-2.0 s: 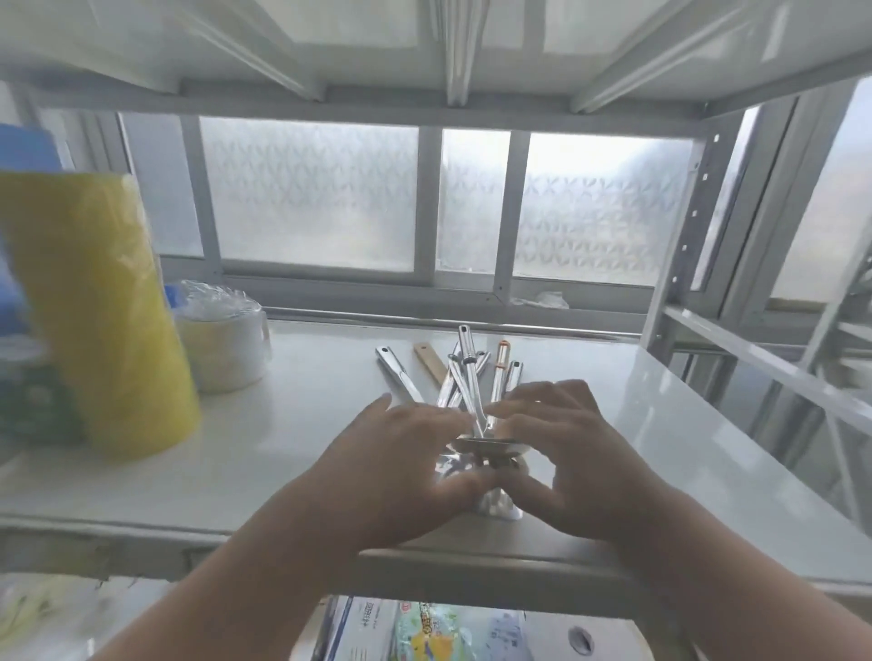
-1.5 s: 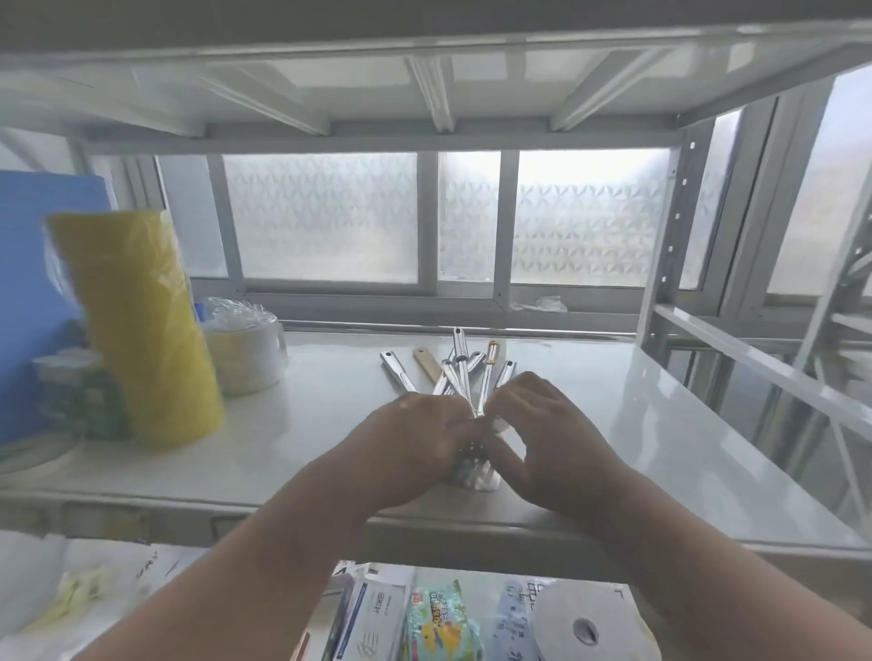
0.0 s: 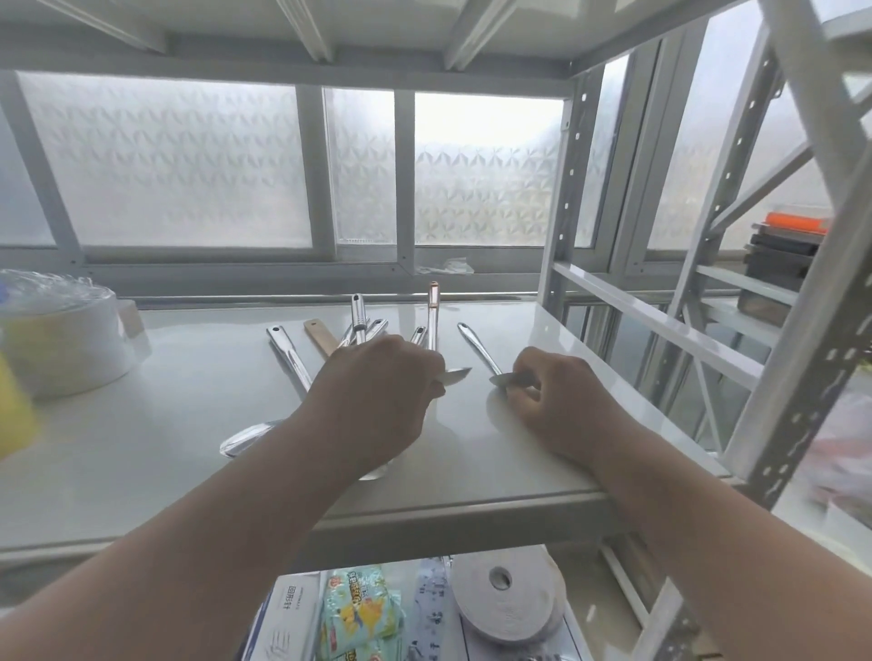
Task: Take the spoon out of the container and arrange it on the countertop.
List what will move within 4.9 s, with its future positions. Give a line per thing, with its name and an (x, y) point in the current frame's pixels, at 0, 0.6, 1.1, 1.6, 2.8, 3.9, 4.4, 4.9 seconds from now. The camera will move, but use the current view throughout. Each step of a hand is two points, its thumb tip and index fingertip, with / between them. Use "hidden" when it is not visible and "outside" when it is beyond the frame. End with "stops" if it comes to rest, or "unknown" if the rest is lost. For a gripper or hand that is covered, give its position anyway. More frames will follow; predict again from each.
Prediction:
steel ladle with wood-trimmed handle: (432, 334) (475, 313) (560, 334) (555, 347) (571, 352) stops
small all-steel serving spoon: (489, 363) (522, 348) (522, 348) (522, 348) (534, 346) (531, 362) stops
steel slotted turner with angled edge: (358, 327) (358, 327) (358, 327) (358, 327) (358, 327) (271, 359) (202, 359) (321, 365)
left hand: (439, 368)/(426, 380) (491, 350)/(490, 353) (555, 358)/(556, 361) (576, 389)/(563, 379) (555, 391)/(552, 393) (242, 404)/(256, 383) (161, 399)/(184, 384) (293, 378)/(294, 373)
right hand: (514, 388)/(518, 388) (514, 375)/(522, 321) (617, 357)/(616, 358) (594, 383)/(585, 381) (620, 406)/(615, 390) (276, 405)/(281, 422) (195, 404)/(227, 370) (382, 381)/(351, 363)

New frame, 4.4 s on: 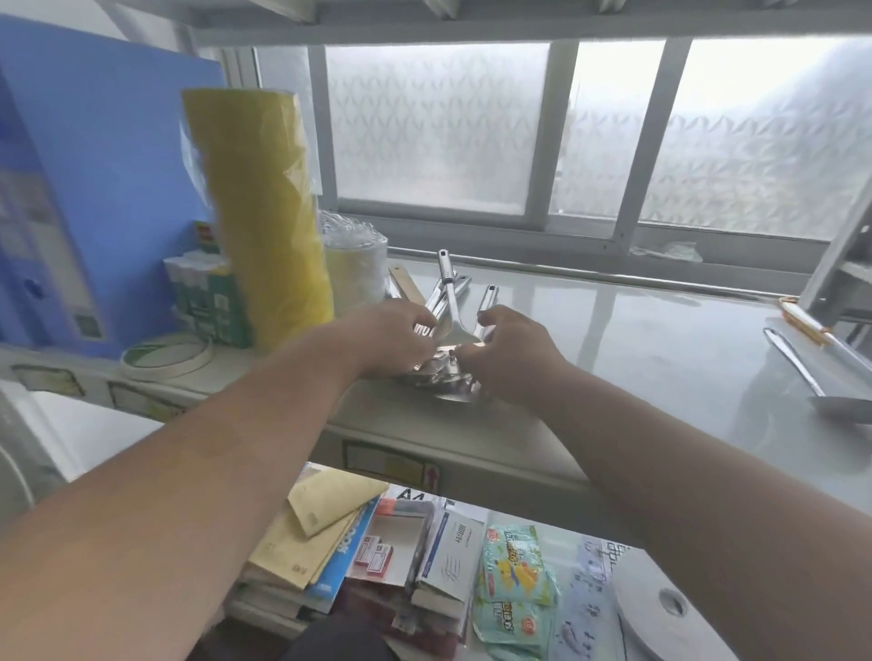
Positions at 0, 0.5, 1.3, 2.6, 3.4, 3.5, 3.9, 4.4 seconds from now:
steel slotted turner with angled edge: (454, 308) (566, 334) (737, 353) stops
steel slotted turner: (484, 313) (484, 313) (484, 313) (484, 313) (591, 346) (622, 352) (676, 347) (685, 345)
left hand: (439, 336)/(448, 327) (561, 342)/(548, 337) (743, 388)/(725, 418) (651, 333)/(625, 366) (573, 377)/(567, 393) (600, 376)/(593, 397) (665, 376)/(659, 402) (676, 366)/(665, 392)
right hand: (462, 346)/(480, 322) (656, 365)/(618, 339) (796, 458)/(770, 431) (622, 433)/(609, 368) (594, 427)/(619, 446) (627, 433)/(639, 446) (736, 441)/(712, 416) (726, 440)/(716, 423)

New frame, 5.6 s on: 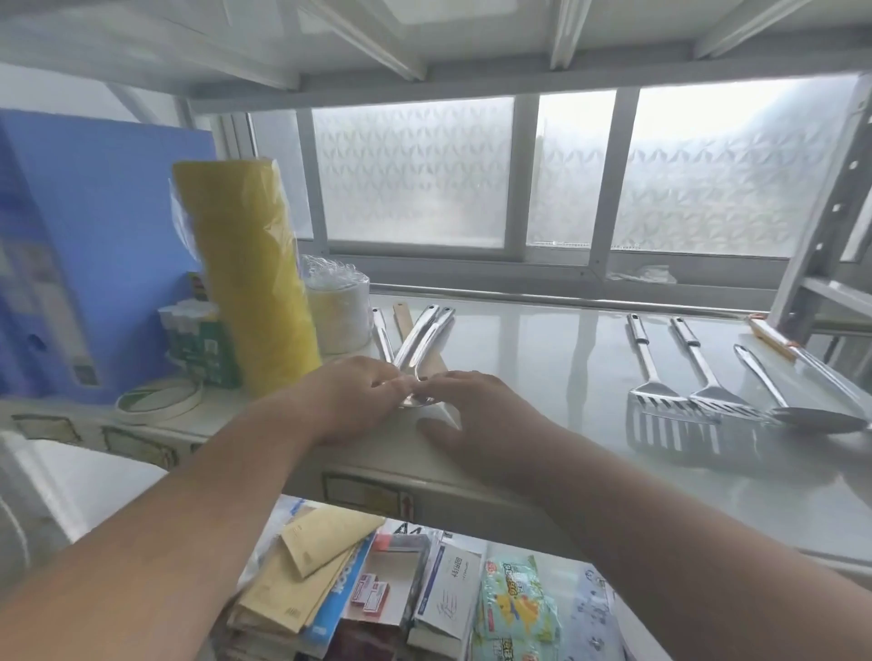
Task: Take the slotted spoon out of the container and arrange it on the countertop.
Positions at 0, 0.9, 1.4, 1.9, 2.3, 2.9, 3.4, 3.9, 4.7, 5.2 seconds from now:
wide solid steel spatula: (406, 352) (521, 344) (583, 363) stops
solid steel spatula: (384, 343) (384, 343) (384, 343) (384, 343) (384, 343) (384, 343) (384, 343) (384, 354) (518, 355) (518, 362)
curved solid steel spatula: (422, 352) (422, 352) (422, 352) (422, 352) (422, 352) (422, 352) (422, 352) (406, 352) (477, 321) (490, 351)
left hand: (420, 372)/(421, 399) (463, 378)/(459, 343) (567, 409)/(556, 430) (574, 418)/(573, 421) (567, 419)/(566, 426) (557, 416)/(565, 379) (389, 416)/(405, 382) (388, 401)/(411, 379) (452, 357)/(469, 343) (462, 379)/(480, 376)
right hand: (426, 422)/(409, 396) (537, 386)/(500, 364) (609, 423)/(593, 419) (603, 410)/(593, 421) (603, 421)/(599, 432) (576, 421)/(569, 405) (441, 406)/(425, 391) (432, 400)/(403, 403) (548, 393)/(528, 382) (546, 411)/(527, 405)

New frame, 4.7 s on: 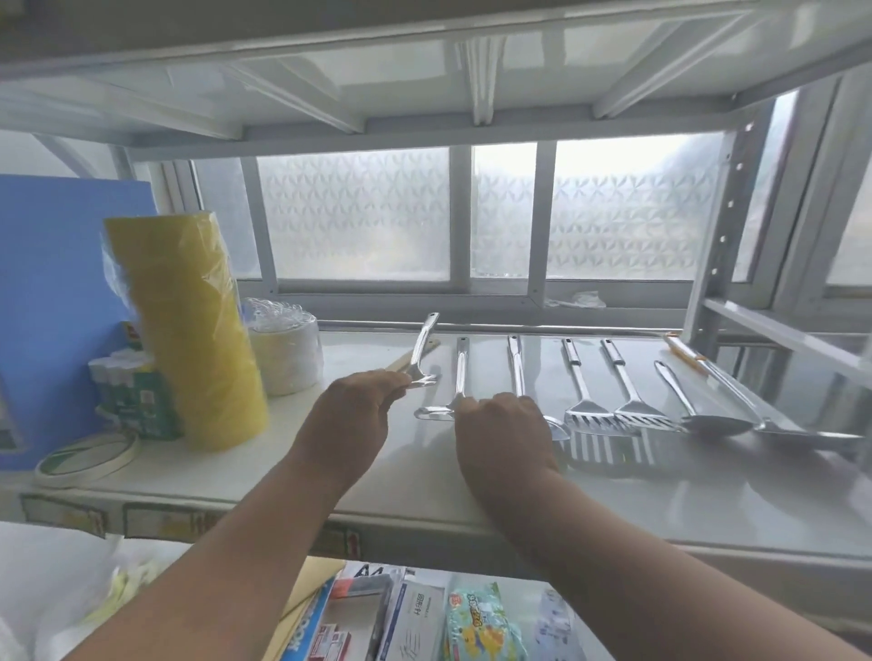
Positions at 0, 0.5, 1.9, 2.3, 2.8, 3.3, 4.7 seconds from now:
curved solid steel spatula: (417, 354) (432, 383) (404, 393) stops
wooden spatula: (405, 363) (405, 363) (405, 363) (375, 377) (349, 382) stops
left hand: (394, 391)/(410, 377) (406, 412)/(423, 407) (385, 437)/(404, 419) (354, 379)/(374, 371) (339, 396)/(351, 400) stops
right hand: (484, 419)/(467, 409) (483, 437)/(467, 432) (465, 454)/(457, 433) (446, 448)/(446, 418) (448, 460)/(445, 429) (447, 460)/(446, 431) (450, 454)/(449, 425)

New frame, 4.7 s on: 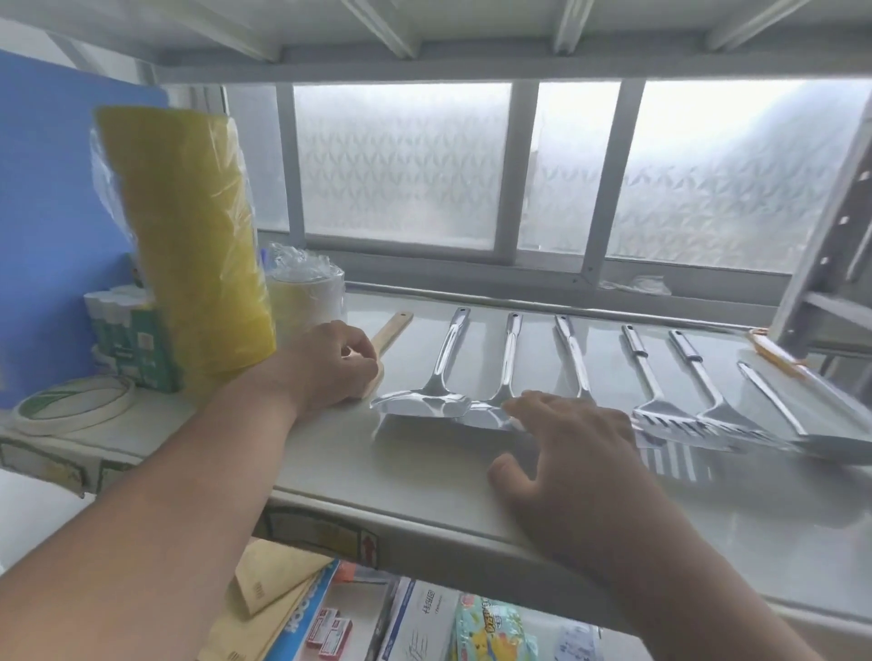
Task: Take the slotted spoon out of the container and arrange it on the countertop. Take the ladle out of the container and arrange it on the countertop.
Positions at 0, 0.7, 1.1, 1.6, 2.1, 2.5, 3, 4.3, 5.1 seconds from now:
steel ladle with wood-trimmed handle: (830, 391) (830, 391) outside outside (692, 275) (655, 315) (796, 288) outside outside
left hand: (368, 364)/(377, 367) (756, 422)/(728, 364) outside (779, 348)/(784, 303) (523, 248)/(578, 214) (511, 259)/(517, 272) (658, 342)/(631, 356) outside outside/(847, 465)
right hand: (499, 450)/(497, 412) (812, 404)/(802, 354) outside outside (848, 386)/(824, 372) (846, 433)/(793, 397) (826, 396)/(813, 366) outside outside

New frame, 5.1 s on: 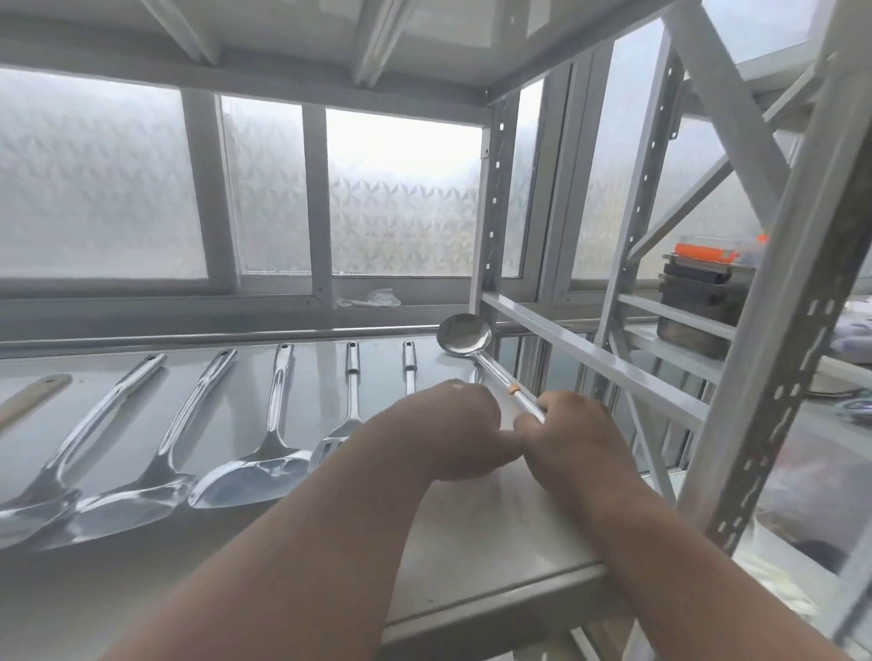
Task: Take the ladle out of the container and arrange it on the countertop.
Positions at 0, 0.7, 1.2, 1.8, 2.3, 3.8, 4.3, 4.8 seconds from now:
small all-steel serving spoon: (434, 375) (434, 375) (434, 375) (434, 375) (434, 375) (426, 352) (425, 331) (433, 319)
left hand: (507, 431)/(473, 446) (487, 417)/(465, 424) (486, 419)/(465, 428) (482, 421)/(464, 432) (477, 422)/(464, 426) (336, 289)/(347, 311) (339, 270)/(361, 307) (364, 267)/(376, 295)
right hand: (532, 415)/(549, 434) (531, 413)/(541, 414) (542, 415)/(548, 404) (540, 412)/(546, 405) (529, 415)/(551, 402) (486, 407)/(497, 383) (502, 396)/(502, 394) (495, 395)/(493, 358)

